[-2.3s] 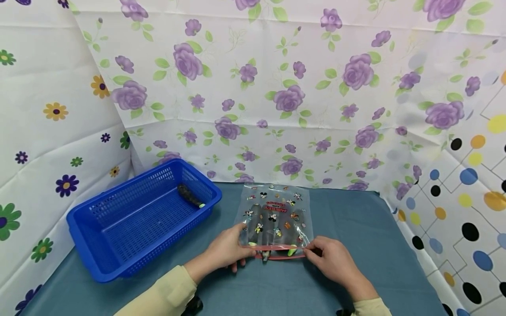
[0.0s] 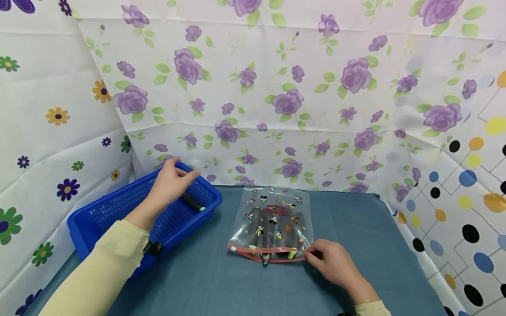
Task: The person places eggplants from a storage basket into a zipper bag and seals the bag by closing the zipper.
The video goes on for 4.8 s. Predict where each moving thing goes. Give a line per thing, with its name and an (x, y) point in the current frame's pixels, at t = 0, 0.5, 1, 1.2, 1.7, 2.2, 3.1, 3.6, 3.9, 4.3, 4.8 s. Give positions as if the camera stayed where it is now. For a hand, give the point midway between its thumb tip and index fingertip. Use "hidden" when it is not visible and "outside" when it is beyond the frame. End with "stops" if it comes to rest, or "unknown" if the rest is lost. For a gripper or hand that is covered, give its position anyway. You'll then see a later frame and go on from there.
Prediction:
left hand: (188, 163) (183, 167) (183, 182) (185, 191) (188, 196) (190, 203) (190, 203) (187, 202) (180, 196) (179, 195) (184, 195)

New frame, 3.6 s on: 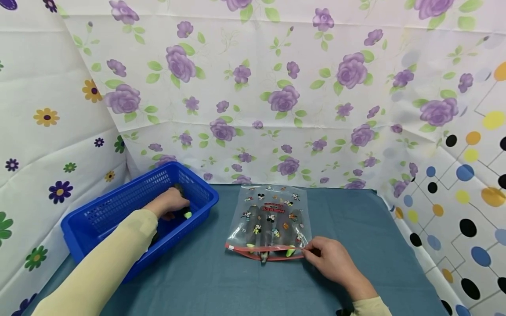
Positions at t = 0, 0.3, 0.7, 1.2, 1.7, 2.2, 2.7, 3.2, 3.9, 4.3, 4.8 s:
dark eggplant with green stem: (183, 200) (178, 203) (177, 203) (178, 196) (180, 191) (182, 186) (199, 184) (210, 191) (233, 212) (241, 224) (252, 232)
left hand: (183, 202) (176, 196) (175, 195) (180, 195) (181, 185) (183, 177) (200, 175) (211, 182) (233, 201) (242, 213) (252, 221)

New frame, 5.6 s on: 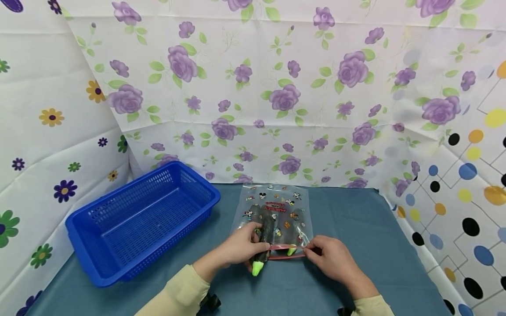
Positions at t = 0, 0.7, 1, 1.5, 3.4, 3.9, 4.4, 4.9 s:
dark eggplant with green stem: (264, 244) (270, 260) (271, 267) (271, 279) (271, 267) (272, 262) (270, 261) (271, 256)
left hand: (264, 233) (270, 252) (271, 259) (273, 272) (268, 269) (270, 272) (269, 267) (267, 269)

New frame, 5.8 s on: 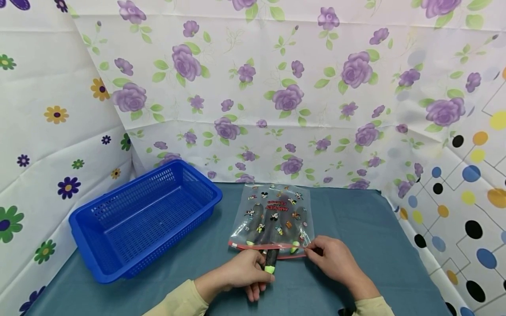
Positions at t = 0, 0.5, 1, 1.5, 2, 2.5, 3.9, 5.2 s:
dark eggplant with green stem: (273, 246) (273, 243) (272, 241) (272, 240) (272, 237) (274, 234) (276, 227) (277, 226)
left hand: (269, 275) (264, 276) (263, 271) (266, 264) (264, 262) (259, 260) (262, 232) (258, 237)

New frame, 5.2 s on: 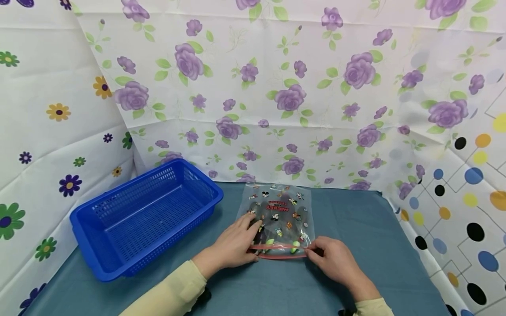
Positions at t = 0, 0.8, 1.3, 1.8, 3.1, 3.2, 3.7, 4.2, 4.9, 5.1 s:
left hand: (258, 237) (257, 233) (250, 235) (240, 238) (238, 239) (238, 238) stops
right hand: (302, 250) (302, 250) (302, 250) (303, 249) (308, 243) (308, 241) (279, 243) (252, 245) (242, 239) (242, 237)

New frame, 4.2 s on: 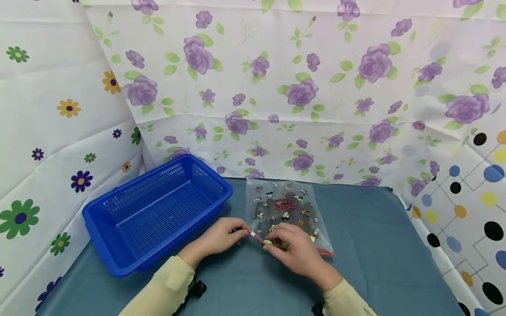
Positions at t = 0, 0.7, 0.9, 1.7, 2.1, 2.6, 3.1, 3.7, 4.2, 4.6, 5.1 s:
right hand: (262, 242) (252, 236) (252, 234) (254, 232) (256, 234) (258, 234) (262, 235) (269, 236) (274, 237) (277, 237) (280, 237)

